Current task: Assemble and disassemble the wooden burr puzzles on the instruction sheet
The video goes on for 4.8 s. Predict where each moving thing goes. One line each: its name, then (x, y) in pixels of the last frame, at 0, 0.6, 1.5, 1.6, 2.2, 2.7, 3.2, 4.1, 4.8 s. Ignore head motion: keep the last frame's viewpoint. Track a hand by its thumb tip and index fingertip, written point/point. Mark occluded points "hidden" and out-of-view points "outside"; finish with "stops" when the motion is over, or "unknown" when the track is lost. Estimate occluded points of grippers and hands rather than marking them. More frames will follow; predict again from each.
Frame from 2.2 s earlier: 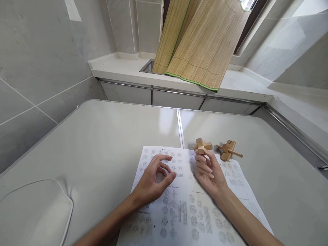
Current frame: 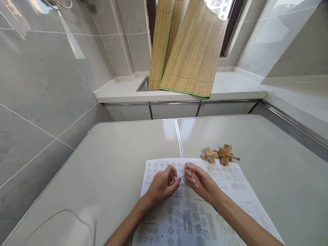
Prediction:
left hand: (180, 180)/(176, 181) (174, 182)/(165, 183) (171, 183)/(164, 182) stops
right hand: (187, 165)/(190, 171) (187, 162)/(188, 168) (186, 161)/(186, 169) (186, 162)/(186, 169) (186, 161)/(186, 169) (186, 161)/(186, 169) (186, 161)/(186, 169) (186, 161)/(186, 168) (236, 157)/(244, 169)

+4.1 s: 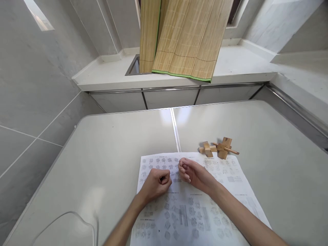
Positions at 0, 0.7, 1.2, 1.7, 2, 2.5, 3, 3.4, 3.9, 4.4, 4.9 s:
flat slotted wooden burr puzzle: (224, 148) (225, 147) (227, 148) (205, 170) (187, 188) (172, 191) (173, 189) (174, 190) (169, 190) (173, 183) (173, 183)
left hand: (168, 181)/(160, 183) (167, 182)/(160, 183) (167, 183)/(160, 184) (171, 181)/(161, 185) (176, 178)/(171, 181) (170, 171)/(171, 173) (169, 170)/(171, 171) (169, 169)/(177, 174) (164, 166)/(169, 175) (171, 199)/(178, 167) (175, 203)/(177, 170)
right hand: (182, 159)/(183, 167) (235, 153)/(242, 165) (237, 147)/(247, 160) unknown

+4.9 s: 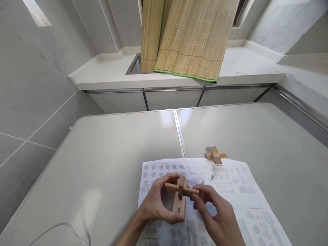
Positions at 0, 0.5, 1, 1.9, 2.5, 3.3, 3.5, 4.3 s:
flat slotted wooden burr puzzle: (180, 195) (181, 202) (176, 193) (179, 195) (184, 198) (189, 204) (188, 205) (189, 207)
flat wooden slat with side notch: hidden hidden (204, 201) (189, 203) (193, 205) stops
flat wooden slat with oval slot: hidden hidden (178, 188) (180, 188) (184, 190) (188, 190) (188, 190) (187, 186)
left hand: (186, 223)/(184, 179) (188, 229)/(187, 185) (180, 216)/(182, 178) (182, 223)/(179, 177) (188, 231)/(181, 177) (186, 200)/(187, 184) (183, 193)/(184, 185) (183, 186)/(185, 186)
right hand: (194, 196)/(193, 192) (187, 201)/(178, 184) (200, 208)/(199, 180) (183, 209)/(185, 178) (197, 195)/(195, 193) (203, 194)/(200, 193) (201, 193)/(198, 194) (199, 192)/(190, 190)

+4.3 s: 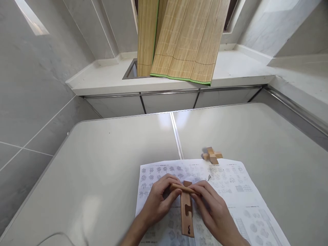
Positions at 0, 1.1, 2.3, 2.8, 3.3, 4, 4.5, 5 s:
flat slotted wooden burr puzzle: (187, 209) (181, 205) (181, 206) (182, 206) (182, 206) (177, 194) (179, 197) (176, 204)
flat wooden slat with side notch: (188, 206) (188, 206) (188, 206) (188, 206) (188, 206) (188, 206) (188, 206) (181, 204)
flat wooden slat with oval slot: (184, 188) (183, 186) (183, 186) (185, 186) (194, 178) (202, 190) (198, 196) (193, 199)
left hand: (180, 188)/(183, 188) (184, 203)/(175, 169) (183, 202)/(176, 173) (184, 203)/(177, 171) (183, 202)/(175, 172) (177, 193)/(178, 176) (177, 195)/(181, 181) (189, 216)/(187, 186)
right hand: (196, 194)/(187, 192) (197, 193)/(188, 186) (197, 194)/(191, 188) (198, 194)/(192, 188) (204, 188)/(200, 182) (214, 201)/(210, 197) (203, 205)/(200, 193) (199, 205)/(194, 193)

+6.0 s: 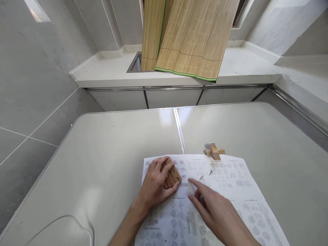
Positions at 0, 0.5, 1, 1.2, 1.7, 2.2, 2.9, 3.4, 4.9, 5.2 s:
chunky wooden burr puzzle: (215, 152) (215, 152) (215, 152) (215, 152) (215, 152) (204, 163) (185, 185) (183, 185) (178, 177) (182, 180)
flat slotted wooden burr puzzle: (167, 178) (157, 171) (149, 171) stops
flat wooden slat with side notch: (170, 175) (160, 168) (156, 166) stops
flat wooden slat with oval slot: (174, 172) (164, 164) (161, 161) stops
left hand: (176, 181)/(176, 164) (165, 169)/(162, 155) (178, 184)/(185, 178) (184, 190)/(191, 185) (185, 191)/(190, 176) (183, 188)/(189, 177) (196, 207)/(190, 172) (195, 206)/(188, 174) (188, 190)/(179, 169) (190, 195)/(179, 169)
right hand: (192, 194)/(188, 182) (192, 195)/(187, 181) (197, 192)/(191, 179) (207, 184)/(202, 174) (219, 165)/(223, 153) unknown

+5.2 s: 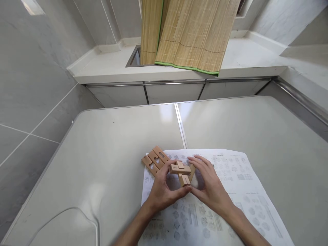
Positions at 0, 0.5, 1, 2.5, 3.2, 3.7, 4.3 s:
chunky wooden burr puzzle: (182, 174) (183, 176) (190, 183) (180, 177) (168, 173) (164, 172) (164, 172)
notched wooden block: (192, 172) hidden hidden (193, 173) (174, 178) (170, 183) (170, 183)
notched wooden block: (181, 169) (182, 170) (191, 179) (187, 175) (176, 176) (167, 177) (167, 177)
left hand: (191, 188)/(180, 163) (192, 190)/(182, 165) (199, 202)/(190, 170) (183, 186)/(182, 163) (183, 185)/(182, 166) (142, 149)/(143, 146) (142, 148)/(147, 146)
right hand: (188, 181)/(188, 162) (190, 180)/(186, 167) (200, 181)/(196, 183) (193, 169)/(192, 164) (189, 182)/(182, 173) (194, 171)/(190, 175) (195, 171)/(190, 175)

